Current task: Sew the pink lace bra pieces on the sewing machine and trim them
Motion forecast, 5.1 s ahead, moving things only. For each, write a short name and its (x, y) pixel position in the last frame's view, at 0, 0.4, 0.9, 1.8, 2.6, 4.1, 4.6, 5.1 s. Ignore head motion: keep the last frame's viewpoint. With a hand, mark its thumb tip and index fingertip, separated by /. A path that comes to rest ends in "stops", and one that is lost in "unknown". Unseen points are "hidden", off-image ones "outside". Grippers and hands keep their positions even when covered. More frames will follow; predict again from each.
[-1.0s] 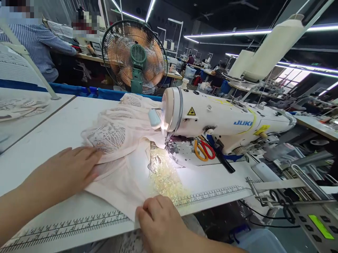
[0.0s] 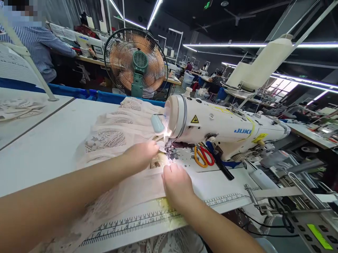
pink lace bra piece: (114, 162) (118, 158) (109, 165) (111, 155) (111, 153) (106, 153) (118, 139) (114, 123)
pink lace bra piece: hidden hidden hidden hidden hidden (162, 248) (155, 250) outside
right hand: (167, 174)/(163, 176) (151, 184)/(150, 170) (164, 191)/(157, 181) (168, 189)/(163, 178) (164, 187)/(163, 174) outside/(175, 232) (187, 239)/(179, 225) unknown

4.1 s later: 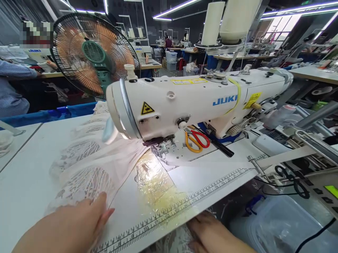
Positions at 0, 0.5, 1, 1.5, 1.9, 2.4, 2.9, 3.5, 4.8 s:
pink lace bra piece: (90, 172) (98, 153) (86, 138) stops
pink lace bra piece: (172, 244) (167, 246) outside outside (70, 220) (73, 193) (75, 187) (71, 181) (78, 172)
left hand: (106, 201)/(100, 206) (79, 199)/(85, 181) unknown
right hand: (190, 248)/(183, 225) (196, 227)/(187, 215) unknown

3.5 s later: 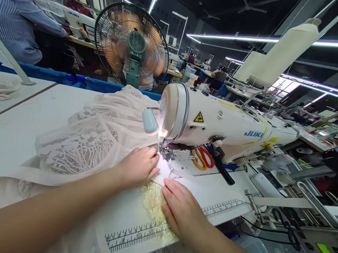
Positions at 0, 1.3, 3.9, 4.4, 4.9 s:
pink lace bra piece: (82, 155) (94, 148) (78, 181) (100, 160) (90, 161)
left hand: (157, 167)/(156, 162) (149, 170)/(158, 167) (75, 141)/(82, 150) (152, 142)/(149, 144) (149, 176)/(157, 167)
right hand: (166, 204)/(160, 190) (159, 200)/(154, 183) (159, 176)/(156, 180) (142, 191)/(137, 179) (146, 196)/(145, 191)

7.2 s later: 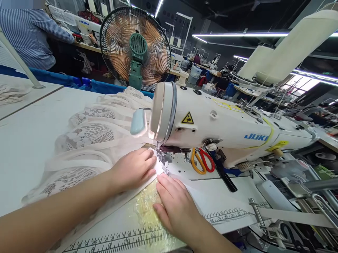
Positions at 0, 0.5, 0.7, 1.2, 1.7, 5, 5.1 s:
pink lace bra piece: (90, 158) (90, 155) (89, 154) (90, 151) (88, 150) (107, 112) (107, 112)
left hand: (153, 169)/(152, 164) (153, 177)/(151, 176) (151, 177)/(154, 176) (151, 170)/(149, 173) (152, 171)/(160, 173) unknown
right hand: (155, 203)/(153, 187) (154, 203)/(154, 185) (155, 203)/(154, 185) (153, 197)/(156, 179) (151, 197)/(156, 176) (150, 182)/(146, 186) (149, 177)/(145, 182)

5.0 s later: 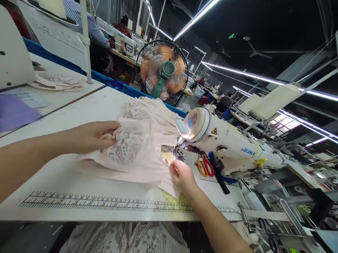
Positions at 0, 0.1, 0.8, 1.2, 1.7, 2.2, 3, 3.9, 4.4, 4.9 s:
pink lace bra piece: (129, 151) (126, 149) (124, 145) (127, 141) (132, 139) (137, 136) (138, 136) (141, 143) (141, 164) (137, 146)
right hand: (173, 169)/(170, 171) (172, 166)/(169, 169) (176, 175)/(171, 173) (182, 185)/(175, 176) (182, 185)/(177, 176) (176, 176)/(174, 167) (174, 177)/(172, 168) (152, 197)/(154, 193) (189, 184)/(191, 190) (164, 176)/(166, 170)

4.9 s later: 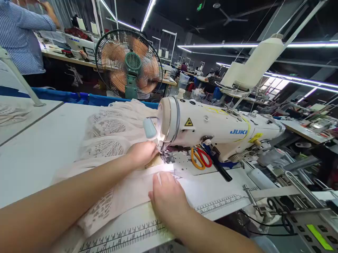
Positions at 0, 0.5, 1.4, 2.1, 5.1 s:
pink lace bra piece: (108, 169) (103, 168) (108, 167) (110, 161) (105, 124)
left hand: (157, 149)/(153, 154) (151, 176)/(157, 171) (155, 173)/(158, 165) (153, 168)/(158, 161) (60, 168)/(46, 181)
right hand: (153, 190)/(154, 183) (151, 188)/(148, 179) (161, 199)/(158, 181) (163, 195)/(162, 178) (155, 172)/(153, 175)

